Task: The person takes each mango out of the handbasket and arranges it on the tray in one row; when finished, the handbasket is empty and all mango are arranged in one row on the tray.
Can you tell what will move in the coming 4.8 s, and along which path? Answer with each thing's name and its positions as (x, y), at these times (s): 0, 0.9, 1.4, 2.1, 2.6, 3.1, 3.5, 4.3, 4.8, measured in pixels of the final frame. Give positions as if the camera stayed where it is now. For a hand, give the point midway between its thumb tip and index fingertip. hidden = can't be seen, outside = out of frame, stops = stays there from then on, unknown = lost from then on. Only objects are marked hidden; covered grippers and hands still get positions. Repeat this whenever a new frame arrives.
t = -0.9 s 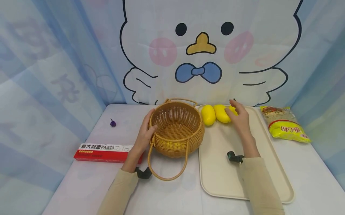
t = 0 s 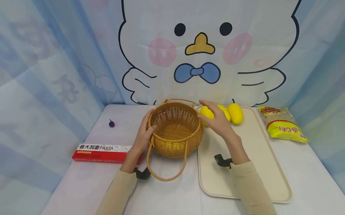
yellow mango: hidden hidden hidden hidden hidden (167, 137) (167, 137) (165, 130) (163, 121)
right hand: (200, 109) (175, 119) (168, 126) (169, 135) (168, 137) (169, 133) (168, 135) (167, 130) (166, 120)

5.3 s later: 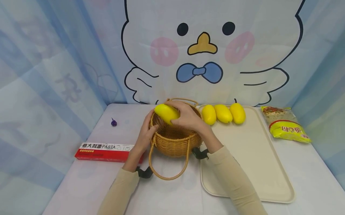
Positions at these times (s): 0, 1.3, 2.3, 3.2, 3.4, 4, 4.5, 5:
yellow mango: (167, 113) (207, 94) (238, 99) (253, 110) stops
right hand: (169, 111) (209, 94) (240, 96) (257, 107) (256, 109) (254, 112) (254, 109) (251, 107)

